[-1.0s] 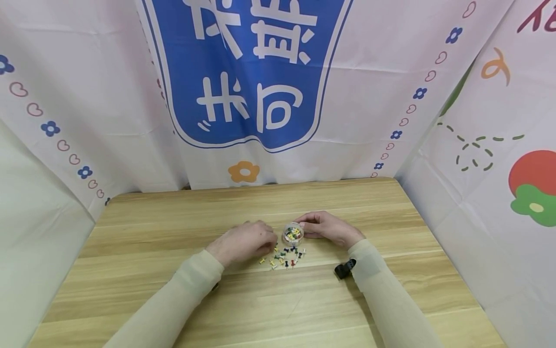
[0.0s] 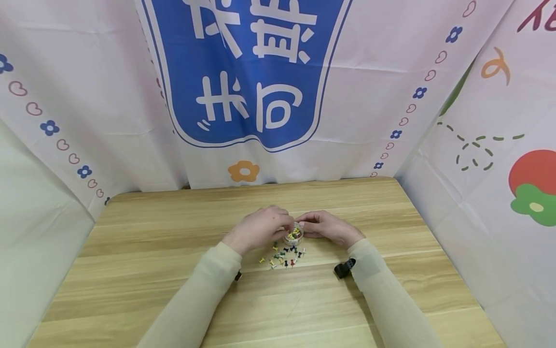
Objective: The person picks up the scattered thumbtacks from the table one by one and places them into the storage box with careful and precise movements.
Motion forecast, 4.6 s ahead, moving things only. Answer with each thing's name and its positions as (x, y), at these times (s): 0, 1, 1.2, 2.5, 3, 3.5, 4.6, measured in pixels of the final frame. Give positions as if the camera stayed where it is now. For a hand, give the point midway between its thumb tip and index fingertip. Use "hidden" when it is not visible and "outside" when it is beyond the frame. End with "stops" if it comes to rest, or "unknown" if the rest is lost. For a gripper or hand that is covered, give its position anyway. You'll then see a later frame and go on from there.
left hand: (281, 233) (270, 239) (265, 243) (257, 262) (258, 254) (267, 242) (281, 232)

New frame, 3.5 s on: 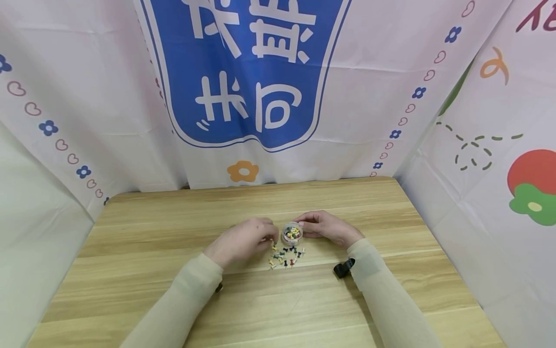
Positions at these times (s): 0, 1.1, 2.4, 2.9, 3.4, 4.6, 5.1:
left hand: (267, 242) (281, 232) (269, 248) (268, 250) unknown

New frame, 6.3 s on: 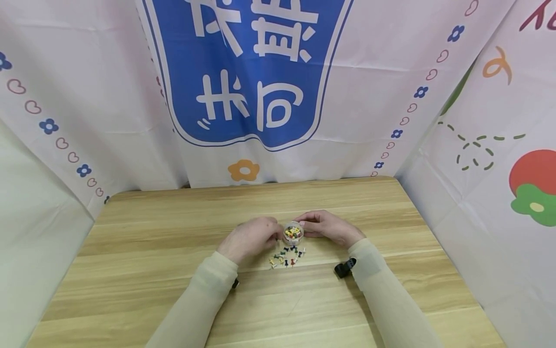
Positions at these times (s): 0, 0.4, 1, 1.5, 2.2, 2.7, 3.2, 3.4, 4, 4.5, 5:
left hand: (272, 241) (277, 234) (283, 233) (277, 240) (270, 254) (269, 255) (269, 256) (271, 253) (281, 236) (283, 232) (271, 249)

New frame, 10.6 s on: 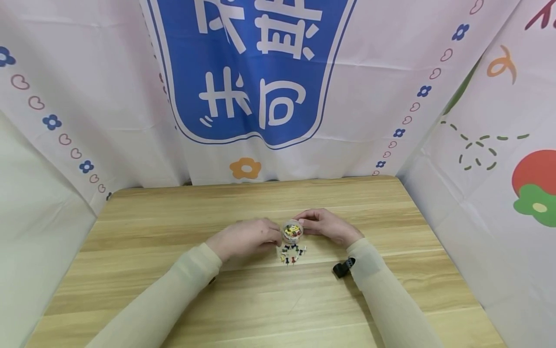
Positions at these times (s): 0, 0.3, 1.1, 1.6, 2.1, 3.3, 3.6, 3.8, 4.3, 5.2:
left hand: (271, 246) (274, 238) (286, 229) (286, 234) (282, 244) (277, 257) (278, 248) (279, 242) (281, 230) (279, 249)

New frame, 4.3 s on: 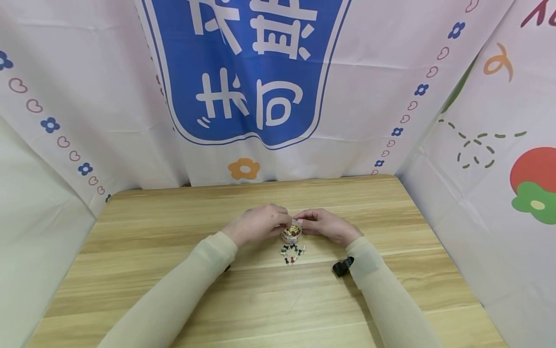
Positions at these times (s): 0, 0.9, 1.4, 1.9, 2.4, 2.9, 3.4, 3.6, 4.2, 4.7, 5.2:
left hand: (279, 230) (277, 249) (276, 254) (274, 255) (268, 254) (265, 252) (267, 252) (268, 252) (281, 231) (279, 241) (270, 257)

